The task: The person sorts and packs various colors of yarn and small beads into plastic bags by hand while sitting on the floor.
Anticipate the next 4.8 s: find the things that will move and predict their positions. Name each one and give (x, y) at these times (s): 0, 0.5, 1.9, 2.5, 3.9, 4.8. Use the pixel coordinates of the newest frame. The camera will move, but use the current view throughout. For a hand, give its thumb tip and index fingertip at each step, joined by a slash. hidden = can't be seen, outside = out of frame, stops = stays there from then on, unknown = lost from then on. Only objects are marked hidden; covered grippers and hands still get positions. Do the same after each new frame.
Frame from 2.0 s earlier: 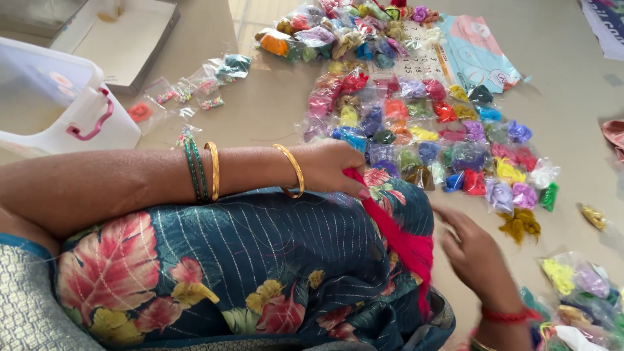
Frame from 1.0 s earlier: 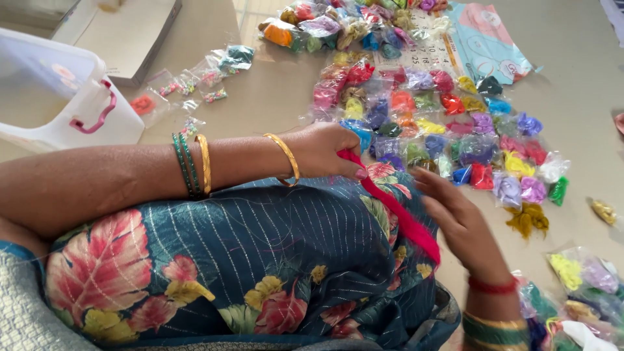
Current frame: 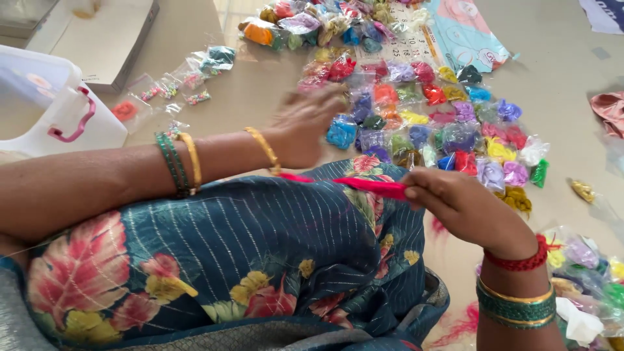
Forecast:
bright pink yarn skein: (375, 187) (385, 138) (348, 150) (358, 152) (351, 163) (349, 164)
left hand: (327, 154)/(344, 109) (362, 112)/(364, 136) (354, 163)/(357, 170) (354, 156)/(355, 136) (348, 164)/(347, 158) (355, 152)/(356, 159)
right hand: (412, 192)/(410, 190) (419, 172)/(414, 157) (357, 176)/(354, 168) (368, 175)/(369, 167) (354, 165)/(352, 157) (361, 171)/(360, 154)

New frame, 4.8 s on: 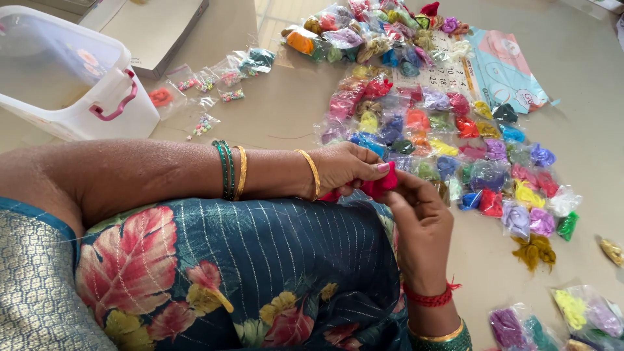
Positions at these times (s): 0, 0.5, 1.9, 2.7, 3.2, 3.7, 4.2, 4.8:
bright pink yarn skein: (380, 182) (408, 181) (420, 208) (391, 185) (410, 202) (396, 211) (387, 221) (399, 202)
left hand: (387, 170)/(386, 177) (386, 175)/(380, 166) (414, 222)/(413, 179) (398, 202)/(404, 191) (405, 235)/(389, 243) (402, 234)/(400, 239) (382, 208)/(398, 198) (402, 183)/(401, 181)
right hand: (394, 192)/(395, 174) (438, 188)/(435, 184) (429, 228)/(417, 224) (399, 248)/(395, 233) (421, 204)/(415, 181) (415, 205)/(407, 189) (409, 207)/(393, 185) (403, 207)/(419, 195)

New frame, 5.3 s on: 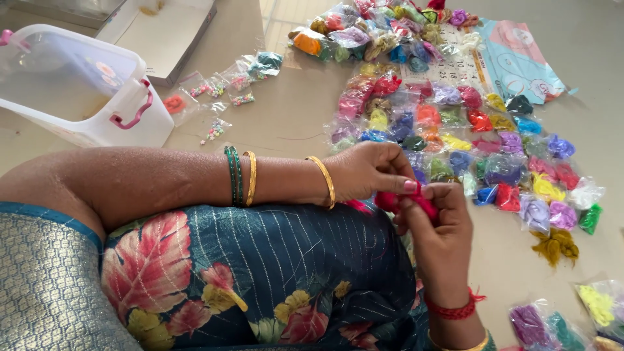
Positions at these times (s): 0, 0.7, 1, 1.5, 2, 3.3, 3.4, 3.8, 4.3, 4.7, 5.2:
bright pink yarn skein: (408, 200) (431, 177) (456, 179) (408, 156) hidden (379, 196) (381, 193) (380, 191) (377, 191) (381, 193) (367, 157)
small clear plastic bag: hidden hidden hidden hidden hidden (348, 169) (348, 169) (341, 181) (339, 187) (339, 191) (347, 190)
left hand: (411, 187)/(409, 182) (399, 170)/(400, 154) (403, 187)/(401, 184) (390, 165)/(410, 156) (372, 187)/(376, 173) (331, 179)/(329, 162) (327, 174)/(328, 151) (327, 174)/(333, 157) (329, 179)/(327, 165) (324, 186)/(327, 185) (321, 177)/(324, 177)
right hand: (409, 199)/(421, 194) (461, 183)/(448, 170) (499, 162)/(484, 162) (413, 152)/(405, 139) (373, 167)/(369, 162) (370, 191)/(359, 178) (374, 192)/(363, 180) (377, 187)/(368, 174) (375, 189)/(366, 177) (376, 187)/(367, 177) (374, 164)/(374, 144)

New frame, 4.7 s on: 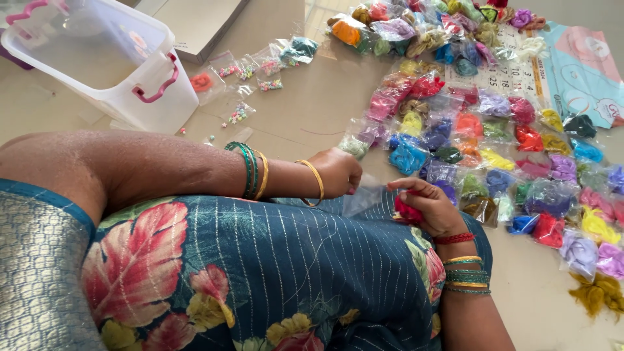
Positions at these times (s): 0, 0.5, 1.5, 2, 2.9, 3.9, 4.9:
bright pink yarn skein: (409, 207) (399, 172) (353, 190) (358, 201) (362, 210) (405, 162) (422, 179)
small clear plastic bag: (363, 198) (372, 200) (360, 201) (357, 202) (362, 208) (403, 162) (422, 178)
left hand: (348, 192)/(351, 191) (346, 182)/(350, 182) (357, 179)/(359, 177) (365, 183)/(371, 175) (369, 197)/(368, 187) (316, 207)/(330, 191) (307, 189)/(312, 180)
right hand: (403, 199)/(396, 187) (408, 178)/(411, 155) (382, 196)/(382, 182) (386, 218)/(391, 212) (382, 224)/(372, 209) (412, 164)/(416, 155) outside

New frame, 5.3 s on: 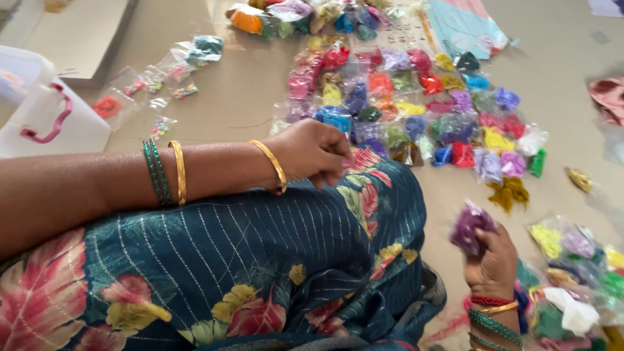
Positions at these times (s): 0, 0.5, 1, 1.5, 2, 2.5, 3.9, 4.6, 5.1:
purple yarn skein: (471, 229) (400, 213) (394, 207) (388, 206) (399, 198) (386, 174) (330, 172) (364, 189) (358, 193)
crinkled clear plastic bag: (471, 227) (394, 209) (386, 204) (387, 200) (417, 213) (475, 253) hidden hidden hidden
left hand: (346, 164)/(340, 166) (383, 214)/(377, 202) (375, 197)/(373, 188) (375, 188)/(381, 183) (364, 155)/(366, 156) (352, 116)/(356, 114) (345, 97)/(352, 122) (364, 204)/(366, 187) (375, 182)/(362, 182)
right hand: (479, 233)/(479, 218) (414, 214)/(407, 189) (410, 211)/(412, 193) (388, 215)/(388, 204) (448, 223)/(435, 215) (505, 250)/(493, 248) (412, 203)/(409, 195) (396, 187)/(391, 184) (396, 197)/(410, 192)

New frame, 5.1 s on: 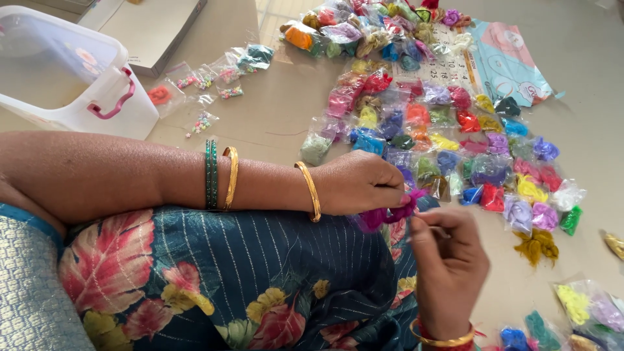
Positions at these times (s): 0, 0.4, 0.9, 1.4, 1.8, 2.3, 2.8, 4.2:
purple yarn skein: (388, 212) (397, 207) (397, 207) (389, 206) (393, 202) (391, 201) (389, 205) (401, 146)
left hand: (402, 204)/(388, 201) (403, 204)/(387, 201) (406, 198)/(410, 195) (406, 191)/(406, 195) (405, 189)/(407, 193) (404, 184)/(406, 186) (408, 208)/(399, 198) (396, 138)/(416, 83)
right hand: (424, 221)/(439, 218) (409, 214)/(415, 209) (421, 216)/(421, 207) (413, 206)/(422, 198) (419, 209)/(424, 202) (416, 210)/(423, 192) (416, 208)/(425, 196) (416, 240)/(423, 245)

